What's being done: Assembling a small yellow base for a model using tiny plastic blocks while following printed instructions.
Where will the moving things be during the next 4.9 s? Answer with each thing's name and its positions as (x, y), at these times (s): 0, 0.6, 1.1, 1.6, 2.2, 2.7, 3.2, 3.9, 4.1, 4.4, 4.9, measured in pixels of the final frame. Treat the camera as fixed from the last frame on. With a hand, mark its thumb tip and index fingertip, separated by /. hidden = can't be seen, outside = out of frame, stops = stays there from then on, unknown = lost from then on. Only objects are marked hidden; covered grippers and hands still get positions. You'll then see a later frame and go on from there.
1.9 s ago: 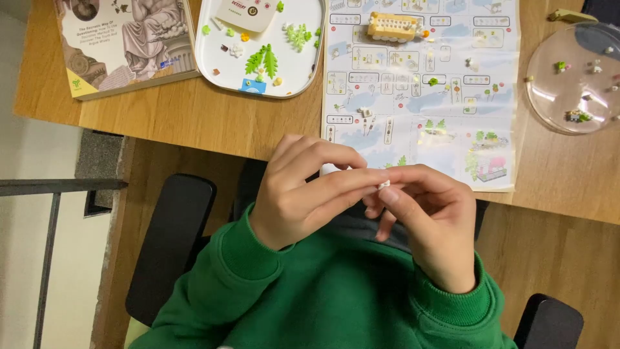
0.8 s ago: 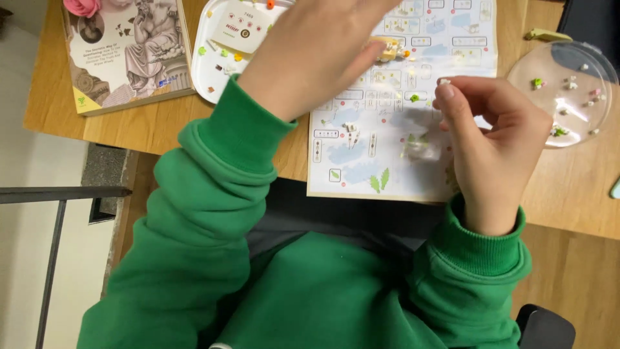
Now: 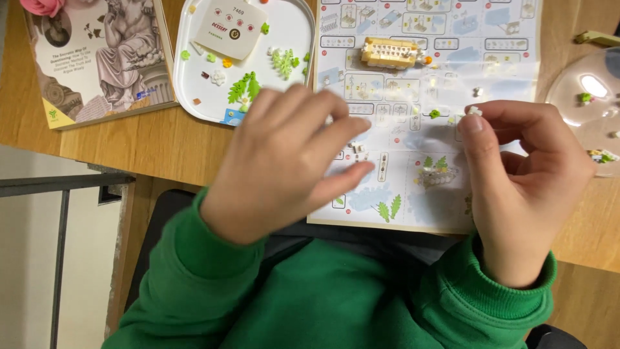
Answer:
yellow block base assembly: (391, 53) (391, 53) (391, 53) (391, 53) (391, 53) (401, 61) (452, 134) (403, 163) (405, 164) (403, 164) (399, 168)
small white block piece: (474, 111) (470, 111) (448, 112) (453, 107) stops
small white block piece: (357, 149) (322, 140) (324, 144) hidden hidden hidden (289, 139) (292, 139) (293, 142) (299, 148) (310, 150)
left hand: (371, 158)/(361, 122) (316, 136)/(311, 136) (314, 134)/(309, 140) (305, 145)/(294, 164) (293, 136)/(302, 146) (285, 131)/(293, 129) (278, 133)/(281, 127) (285, 138)/(287, 125) (286, 140)/(290, 126) (293, 148)/(297, 134) (304, 153)/(308, 133)
right hand: (473, 115)/(481, 116) (467, 117)/(472, 118) (449, 117)/(451, 121) (461, 122)/(488, 82) (390, 74)/(405, 19) (399, 76)/(402, 40) (447, 164)/(446, 102) (400, 176)/(390, 144) (401, 177)/(391, 141) (400, 177)/(391, 138) (384, 183)/(390, 144)

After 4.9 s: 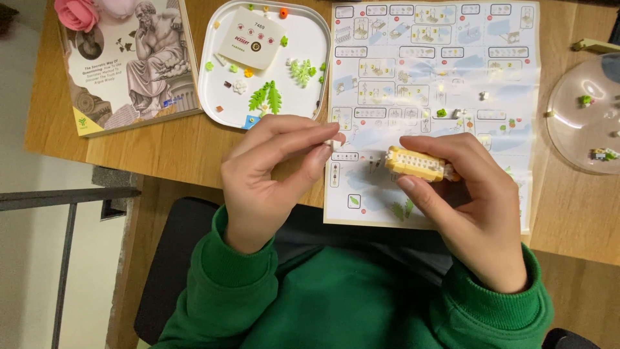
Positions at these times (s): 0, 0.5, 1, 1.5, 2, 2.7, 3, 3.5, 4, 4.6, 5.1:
yellow block base assembly: (416, 164) (411, 169) (412, 169) (419, 170) (418, 167) (417, 169) (400, 161) (399, 165) (399, 165) (399, 165) (404, 173)
small white block piece: (333, 144) (349, 158) (367, 165) (387, 172) (385, 162) (382, 162) (376, 162) (393, 179) (393, 198) (380, 195) (360, 173)
left hand: (327, 148)/(332, 128) (346, 158)/(342, 141) (361, 161)/(374, 151) (377, 165)/(393, 158) (374, 160)/(392, 148) (377, 166)/(381, 156) (372, 159)/(378, 152) (385, 181)/(387, 171) (388, 199)/(387, 195) (378, 196)/(368, 200) (358, 175)/(358, 165)
right hand: (402, 178)/(406, 141) (402, 184)/(406, 150) (401, 186)/(407, 151) (407, 185)/(411, 150) (405, 179)/(412, 147) (403, 180)/(408, 149) (386, 170)/(393, 137) (402, 170)/(405, 174) (408, 193)/(410, 195) (396, 195)/(409, 180) (393, 189)/(399, 155)

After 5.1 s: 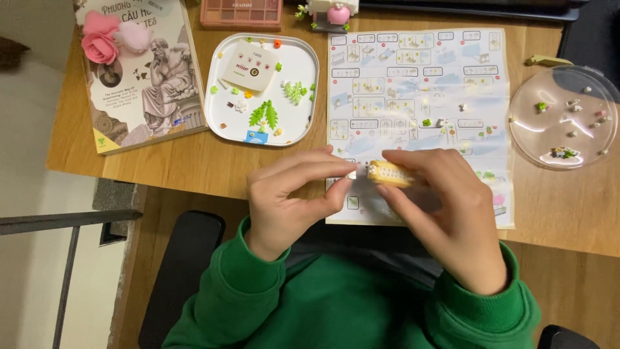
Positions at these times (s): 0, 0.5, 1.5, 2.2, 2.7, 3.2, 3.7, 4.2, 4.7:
yellow block base assembly: (391, 174) (401, 206) (402, 210) (456, 164) (452, 165) (421, 228) (418, 218) stops
small white block piece: (353, 174) (368, 192) (380, 195) (389, 189) (395, 192) (388, 203) (388, 208) (379, 205) (383, 214)
left hand: (350, 176)/(350, 167) (361, 200)/(361, 188) (362, 202)/(365, 191) (353, 171)/(359, 159) (391, 194)/(394, 184) (382, 206)/(383, 191) (379, 210)/(380, 197) (372, 206)/(381, 189) (375, 218)/(381, 197)
right hand: (383, 189)/(387, 158) (393, 217)/(387, 192) (403, 217)/(388, 198) (458, 167)/(447, 152) (454, 170)/(445, 152) (420, 236)/(414, 212) (411, 230)/(412, 205) (402, 234)/(409, 207) (402, 236)/(412, 210)

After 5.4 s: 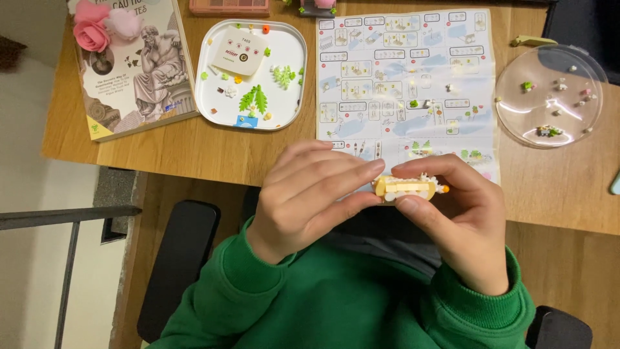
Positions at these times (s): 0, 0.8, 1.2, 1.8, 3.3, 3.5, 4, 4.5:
yellow block base assembly: (405, 188) (402, 181) (401, 181) (403, 187) (390, 164) (388, 165) (384, 173) (385, 164)
small white block piece: (379, 179) (375, 169) (377, 166) (380, 168) (396, 150) (399, 161) (397, 171) (397, 157)
left hand: (377, 195)/(376, 167) (372, 192)/(368, 162) (372, 186)/(370, 156) (365, 184)/(374, 161) (379, 175)/(384, 148) (380, 179)/(380, 157) (374, 186)/(374, 177) (374, 170)/(377, 163)
right hand: (400, 198)/(404, 174) (396, 191)/(401, 167) (399, 191)/(410, 165) (393, 195)/(402, 176) (399, 176)/(405, 167) (413, 174)/(419, 156) (402, 179)/(402, 170) (405, 165)/(400, 165)

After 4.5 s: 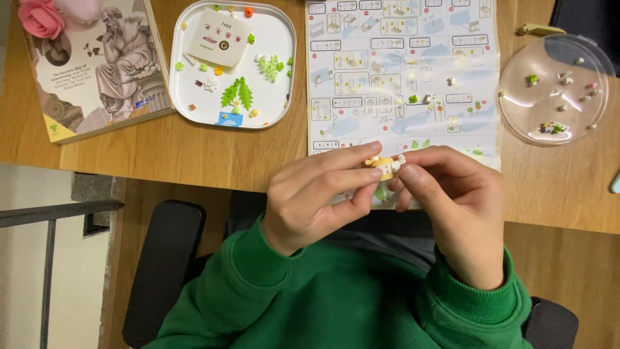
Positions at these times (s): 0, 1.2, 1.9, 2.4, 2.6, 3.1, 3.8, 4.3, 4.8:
yellow block base assembly: (384, 168) (371, 171) (357, 172) (370, 186) (364, 189) (355, 197) (340, 155) (356, 161) (309, 141)
small white block piece: (398, 162) (390, 166) (381, 164) (378, 190) (380, 198) (379, 205) (350, 127) (355, 127) (303, 103)
left hand: (373, 176)/(377, 170) (364, 188)/(360, 169) (344, 167)/(369, 150) (354, 187)/(362, 185) (358, 195)/(362, 193) (362, 200)/(366, 202) (327, 138)/(338, 122) (341, 149)/(354, 126) (290, 141)/(303, 103)
right hand: (404, 168)/(399, 167) (368, 193)/(385, 179) (384, 184)/(410, 168) (380, 195)/(393, 182) (380, 204)/(398, 192) (376, 214)/(393, 202) (378, 171)/(389, 147) (396, 156)/(396, 133) (464, 131)/(460, 111)

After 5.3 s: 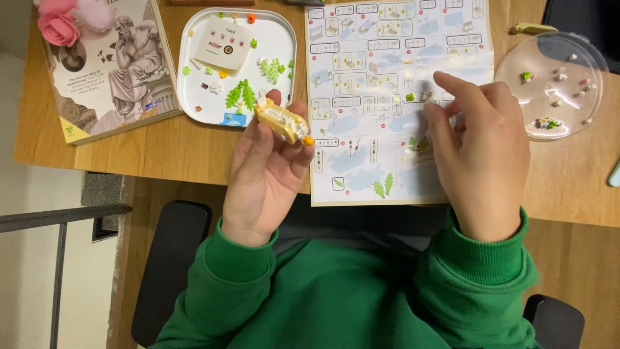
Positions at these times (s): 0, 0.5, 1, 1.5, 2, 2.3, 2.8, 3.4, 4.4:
yellow block base assembly: (281, 121) (277, 119) (285, 123) (281, 120) (280, 117) (284, 115) (284, 120) (284, 119) (298, 132)
small white block piece: (425, 96) (433, 98) (450, 93) (436, 88) (435, 79) (430, 80) (424, 87) (421, 85) (456, 95)
small white block piece: (262, 101) (245, 104) (255, 104) (252, 103) (254, 95) (258, 91) (258, 97) (259, 95) (270, 116)
left hand: (265, 132)/(276, 98) (261, 127)/(265, 92) (270, 129)/(279, 94) (278, 131)/(277, 93) (276, 123)/(277, 90) (276, 114)/(282, 91) (278, 126)/(282, 95) (281, 125)/(283, 94) (303, 146)/(292, 102)
right hand: (435, 107)/(438, 79) (441, 103)/(441, 102) (453, 95)/(453, 97) (436, 94)/(448, 94) (445, 90)/(445, 86) (443, 93)/(443, 90) (435, 102)/(440, 101) (433, 100)/(441, 96) (462, 104)/(469, 100)

